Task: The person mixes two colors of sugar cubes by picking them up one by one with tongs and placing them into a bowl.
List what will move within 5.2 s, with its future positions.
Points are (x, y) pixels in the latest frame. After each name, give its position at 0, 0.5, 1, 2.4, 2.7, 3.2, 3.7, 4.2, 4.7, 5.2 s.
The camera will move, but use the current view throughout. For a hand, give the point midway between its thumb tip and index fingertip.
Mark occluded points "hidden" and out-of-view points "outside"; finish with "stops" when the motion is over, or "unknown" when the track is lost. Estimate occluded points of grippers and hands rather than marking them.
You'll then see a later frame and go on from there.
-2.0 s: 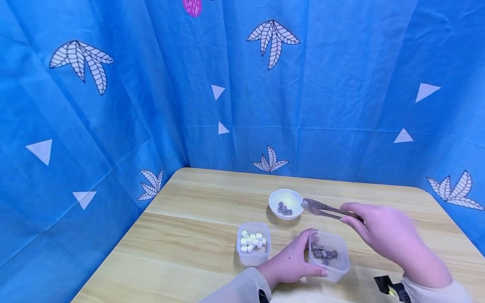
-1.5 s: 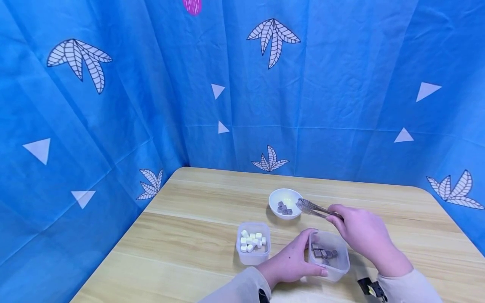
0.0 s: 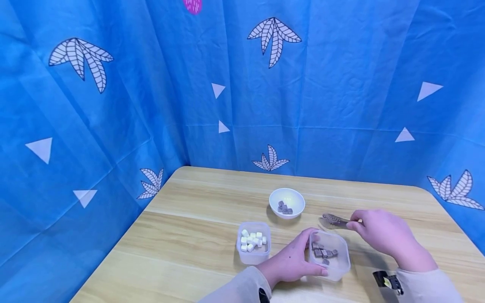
metal tongs: (343, 222) (332, 210) (337, 211) (339, 214) (346, 233) (343, 238) stops
brown sugar cube: hidden (327, 223) (317, 205) hidden hidden hidden hidden hidden hidden hidden
right hand: (346, 226) (338, 215) (342, 217) (344, 217) (353, 234) (352, 240) (343, 245) stops

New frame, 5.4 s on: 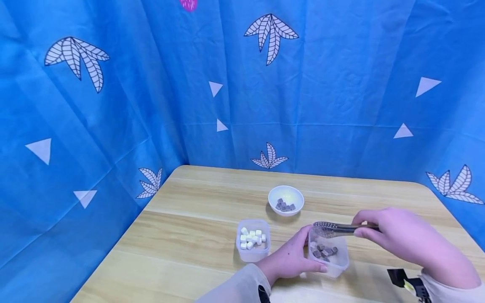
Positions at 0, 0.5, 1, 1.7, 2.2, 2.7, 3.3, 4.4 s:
metal tongs: (343, 229) (334, 200) (325, 203) (320, 204) (336, 212) (346, 239) (335, 245) (337, 241)
brown sugar cube: (316, 229) (308, 192) (302, 194) (292, 203) stops
right hand: (350, 233) (343, 207) (330, 208) (326, 210) (340, 215) (355, 240) (340, 252) (342, 244)

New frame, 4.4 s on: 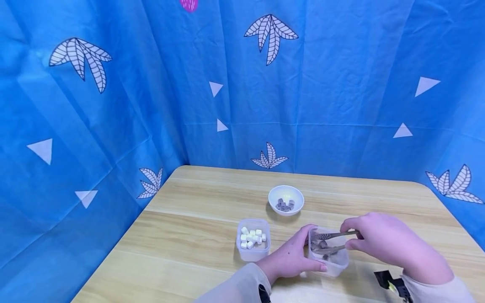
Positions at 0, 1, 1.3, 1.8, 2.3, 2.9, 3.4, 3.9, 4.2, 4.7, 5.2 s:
metal tongs: (337, 241) (342, 225) (334, 206) (319, 205) (321, 204) (337, 215) (343, 235) (331, 244) (336, 240) (342, 214) (325, 201)
brown sugar cube: hidden (316, 226) (306, 201) (299, 200) (294, 208) (294, 208) (294, 208) (294, 208) (294, 208) (294, 208) hidden
brown sugar cube: hidden hidden hidden hidden hidden hidden hidden hidden hidden (313, 209) (302, 194)
right hand: (342, 243) (350, 229) (341, 211) (324, 209) (327, 208) (346, 216) (348, 237) (337, 248) (340, 244) (349, 218) (330, 207)

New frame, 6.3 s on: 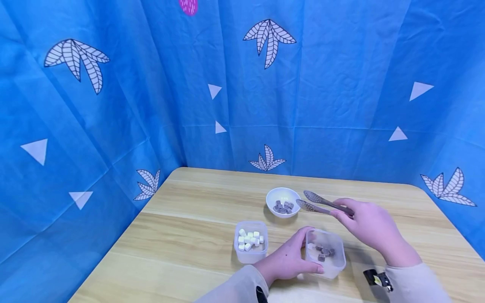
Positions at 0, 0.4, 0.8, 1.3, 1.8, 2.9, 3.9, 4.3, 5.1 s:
metal tongs: (326, 206) (336, 217) (341, 236) (338, 252) (333, 253) (326, 207) (317, 208) (328, 211) (334, 241)
brown sugar cube: (321, 258) (321, 258) (321, 258) (321, 258) hidden (304, 202) hidden hidden hidden
right hand: (329, 210) (343, 218) (347, 238) (343, 255) (341, 258) (336, 214) (323, 214) (334, 215) (341, 246)

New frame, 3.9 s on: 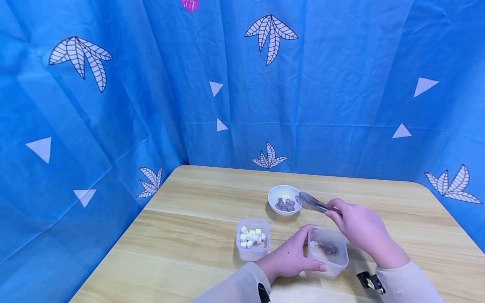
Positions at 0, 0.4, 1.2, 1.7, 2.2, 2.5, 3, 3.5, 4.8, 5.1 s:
metal tongs: (319, 205) (330, 209) (337, 238) (335, 237) (336, 237) (331, 246) (340, 227) (329, 198) (324, 203) (341, 221)
brown sugar cube: (321, 244) (321, 244) (321, 244) (321, 244) (321, 244) (319, 238) (316, 227) (306, 190) hidden hidden
right hand: (325, 211) (336, 213) (343, 244) (340, 244) (342, 242) (338, 249) (347, 231) (336, 205) (330, 210) (347, 223)

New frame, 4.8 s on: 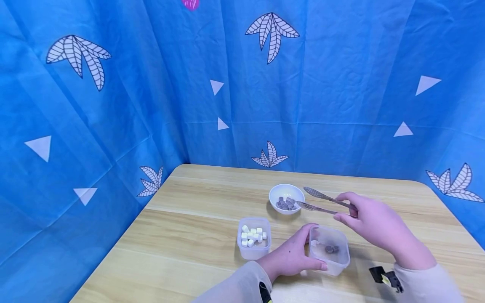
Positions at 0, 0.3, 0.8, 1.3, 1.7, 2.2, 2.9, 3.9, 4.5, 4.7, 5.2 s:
metal tongs: (326, 203) (342, 222) (342, 239) (338, 242) (334, 241) (338, 243) (330, 198) (326, 199) (344, 223) (346, 239) (336, 247)
brown sugar cube: (336, 249) (336, 249) hidden hidden hidden hidden (308, 196) hidden hidden hidden hidden
right hand: (332, 210) (348, 223) (350, 241) (350, 244) (344, 245) (350, 244) (338, 205) (331, 204) (351, 225) (353, 239) (343, 249)

